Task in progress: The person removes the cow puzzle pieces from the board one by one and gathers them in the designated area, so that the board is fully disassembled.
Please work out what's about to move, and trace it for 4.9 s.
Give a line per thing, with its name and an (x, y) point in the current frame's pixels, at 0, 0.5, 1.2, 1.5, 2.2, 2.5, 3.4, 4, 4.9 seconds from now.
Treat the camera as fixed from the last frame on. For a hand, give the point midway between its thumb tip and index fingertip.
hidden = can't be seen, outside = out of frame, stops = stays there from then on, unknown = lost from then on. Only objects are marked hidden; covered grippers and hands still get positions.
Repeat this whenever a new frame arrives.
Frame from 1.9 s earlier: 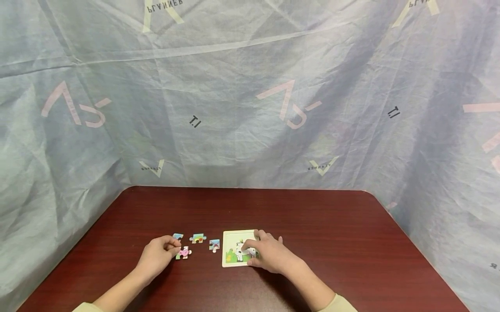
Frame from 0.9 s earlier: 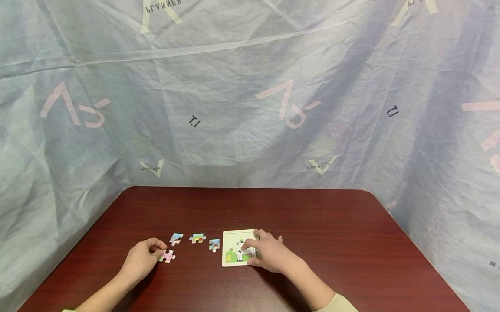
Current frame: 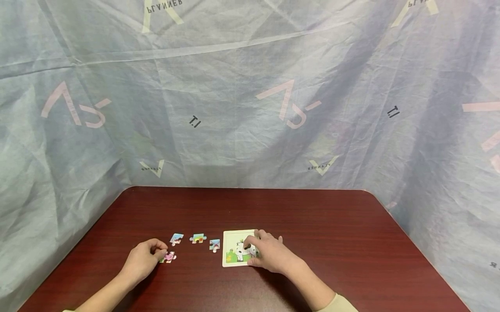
white puzzle piece with yellow tab: (241, 246) (241, 246) (241, 246) (241, 246) (241, 246) (241, 246) (241, 247) (241, 246) (230, 244)
left hand: (169, 251) (172, 248) (192, 243) (206, 242) (230, 241) (236, 245) (242, 248) (241, 244) (229, 240)

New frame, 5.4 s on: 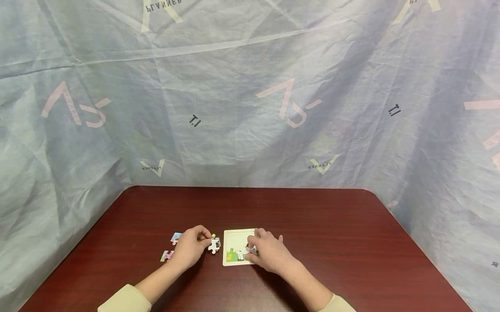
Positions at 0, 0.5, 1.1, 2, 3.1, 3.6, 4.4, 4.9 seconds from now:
white puzzle piece with yellow tab: (213, 245) (201, 251) (194, 255) stops
left hand: (213, 241) (200, 247) (193, 251) (200, 252) (233, 247) (244, 247) (252, 246) (252, 247)

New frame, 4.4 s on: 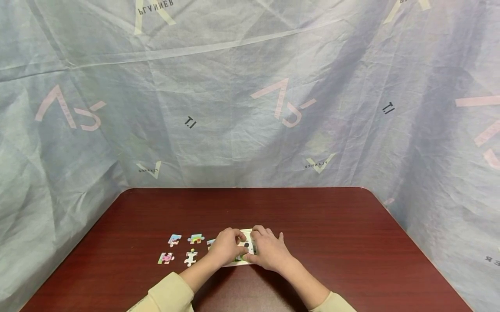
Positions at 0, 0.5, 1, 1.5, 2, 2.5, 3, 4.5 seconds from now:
white puzzle piece with black spot: (248, 245) (248, 246) (248, 245) (248, 246) (247, 243) (235, 243) (217, 246) (209, 259)
left hand: (249, 246) (249, 247) (248, 243) (248, 242) (245, 240) (233, 239) (218, 242) (209, 253)

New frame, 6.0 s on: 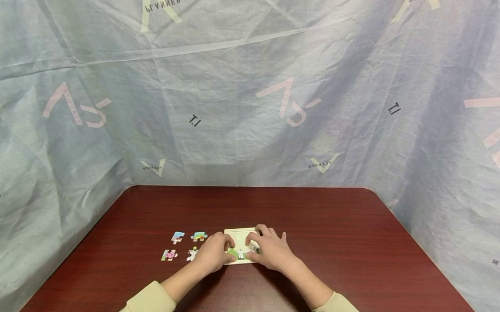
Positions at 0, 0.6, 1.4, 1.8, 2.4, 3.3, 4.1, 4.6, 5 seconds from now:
green and yellow corner puzzle piece: (233, 254) (233, 253) (229, 253) (218, 253) (200, 257) (174, 266) (163, 271) stops
left hand: (237, 255) (237, 254) (232, 244) (222, 245) (204, 249) (179, 258) (170, 262) (181, 259) (204, 255)

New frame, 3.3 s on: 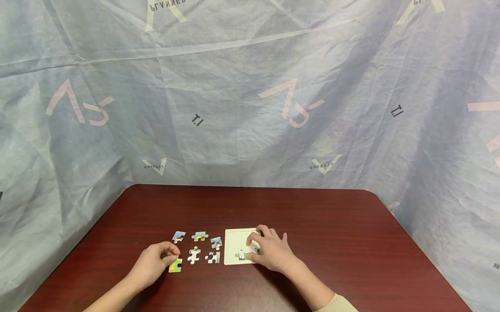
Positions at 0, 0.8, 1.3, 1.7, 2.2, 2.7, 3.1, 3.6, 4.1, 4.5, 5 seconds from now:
green and yellow corner puzzle piece: (175, 265) (165, 271) stops
left hand: (180, 257) (171, 261) (182, 259) (205, 255) (235, 254) (245, 257) (245, 257) (245, 257) (245, 256) (244, 253) (242, 249)

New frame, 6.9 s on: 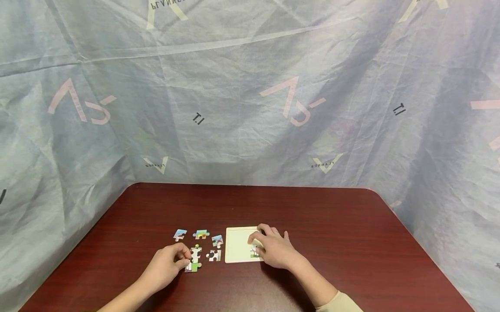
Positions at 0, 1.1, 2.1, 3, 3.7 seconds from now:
left hand: (192, 261) (194, 265) (229, 262) (254, 253) (259, 253)

